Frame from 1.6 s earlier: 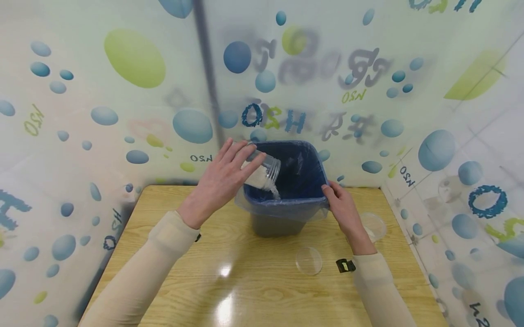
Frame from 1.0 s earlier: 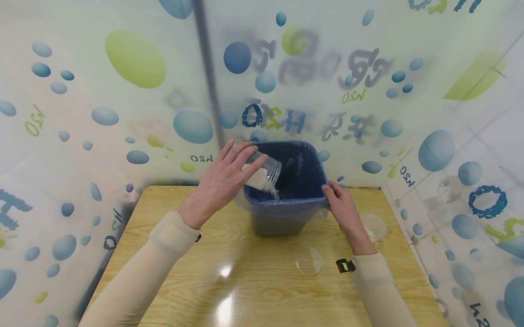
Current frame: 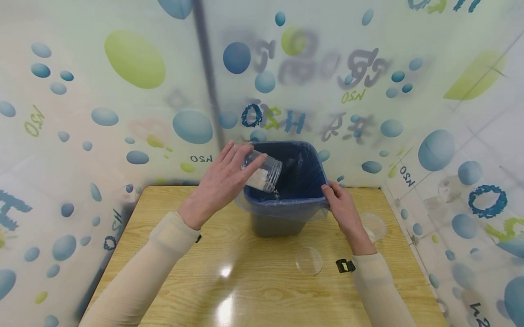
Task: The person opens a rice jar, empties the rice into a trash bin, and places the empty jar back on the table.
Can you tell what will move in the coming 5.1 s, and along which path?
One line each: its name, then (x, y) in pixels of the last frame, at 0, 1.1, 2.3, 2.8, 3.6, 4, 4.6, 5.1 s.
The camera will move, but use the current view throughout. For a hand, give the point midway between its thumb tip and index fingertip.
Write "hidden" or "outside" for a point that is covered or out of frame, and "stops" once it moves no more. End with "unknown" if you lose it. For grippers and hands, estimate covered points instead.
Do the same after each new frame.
left hand: (249, 163) (252, 163) (251, 166) (253, 166) (255, 166) (256, 165) stops

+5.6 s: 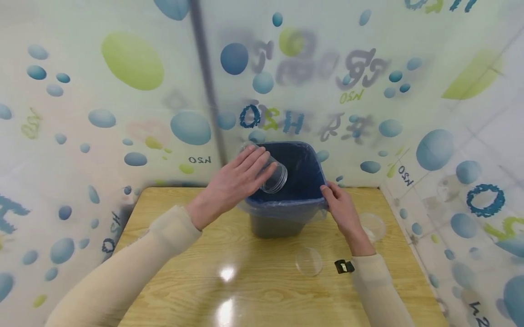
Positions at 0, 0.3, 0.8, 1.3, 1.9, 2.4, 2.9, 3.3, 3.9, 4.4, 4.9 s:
short clear plastic jar: (267, 170) (262, 162) (265, 173) (259, 170) (251, 173) (243, 176) (223, 186) (212, 202) (210, 224) (207, 234) (196, 236)
left hand: (259, 167) (252, 159) (250, 167) (244, 165) (240, 173) (230, 178) (212, 188) (205, 204) (205, 226) (201, 235) (191, 240)
right hand: (318, 183) (318, 183) (317, 183) (318, 183) (318, 183) (319, 182) (320, 181) (323, 180) (334, 183) (344, 193) (354, 207)

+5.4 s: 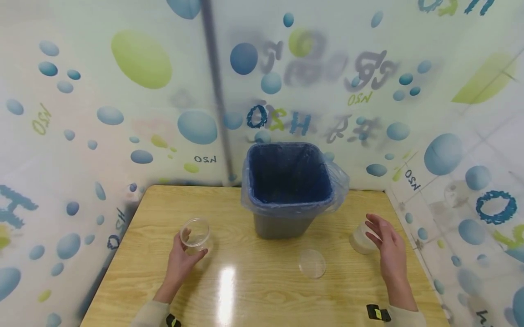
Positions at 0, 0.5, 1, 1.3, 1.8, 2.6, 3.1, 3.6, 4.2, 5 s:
tall clear jar of rice: (368, 235) (368, 235) (368, 235) (368, 235) (368, 235) (369, 235) (366, 236) (362, 235) (350, 239) (320, 236)
clear screw lid of the tall jar: (374, 230) (374, 230) (374, 230) (374, 230) (374, 230) (374, 229) (377, 231) (379, 233) (373, 237) (342, 233)
left hand: (193, 240) (187, 239) (183, 230) (199, 228) (223, 235) (229, 239) (230, 240) (235, 234) (243, 229) (264, 234)
right hand: (372, 218) (376, 221) (383, 221) (381, 219) (372, 219) (368, 223) (374, 226) (373, 226) (364, 228) (329, 225)

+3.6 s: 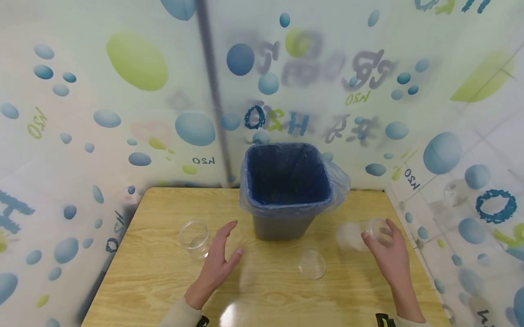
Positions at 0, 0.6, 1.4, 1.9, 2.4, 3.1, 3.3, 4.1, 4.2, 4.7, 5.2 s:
tall clear jar of rice: (360, 236) (348, 240) (316, 237) (303, 236) (298, 236) (292, 238) (291, 239) (283, 240) stops
clear screw lid of the tall jar: (378, 233) (372, 238) (340, 233) (326, 232) (319, 231) (311, 232) (309, 233) (301, 235) stops
left hand: (234, 236) (241, 231) (262, 236) (284, 241) (288, 239) (286, 238) (285, 239) (277, 240) stops
right hand: (373, 226) (363, 229) (328, 225) (314, 223) (307, 224) (299, 226) (298, 227) (293, 224) (290, 224) (288, 222) (286, 224)

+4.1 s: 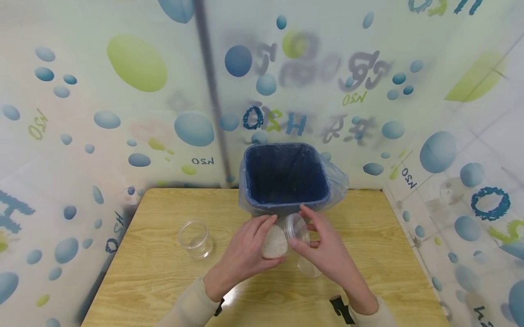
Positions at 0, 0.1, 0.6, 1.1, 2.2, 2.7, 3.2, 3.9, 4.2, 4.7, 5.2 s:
right hand: (291, 222) (288, 223) (286, 221) (284, 222) (282, 219) (281, 221) (281, 226) (279, 232) (280, 233) (290, 227) (287, 225)

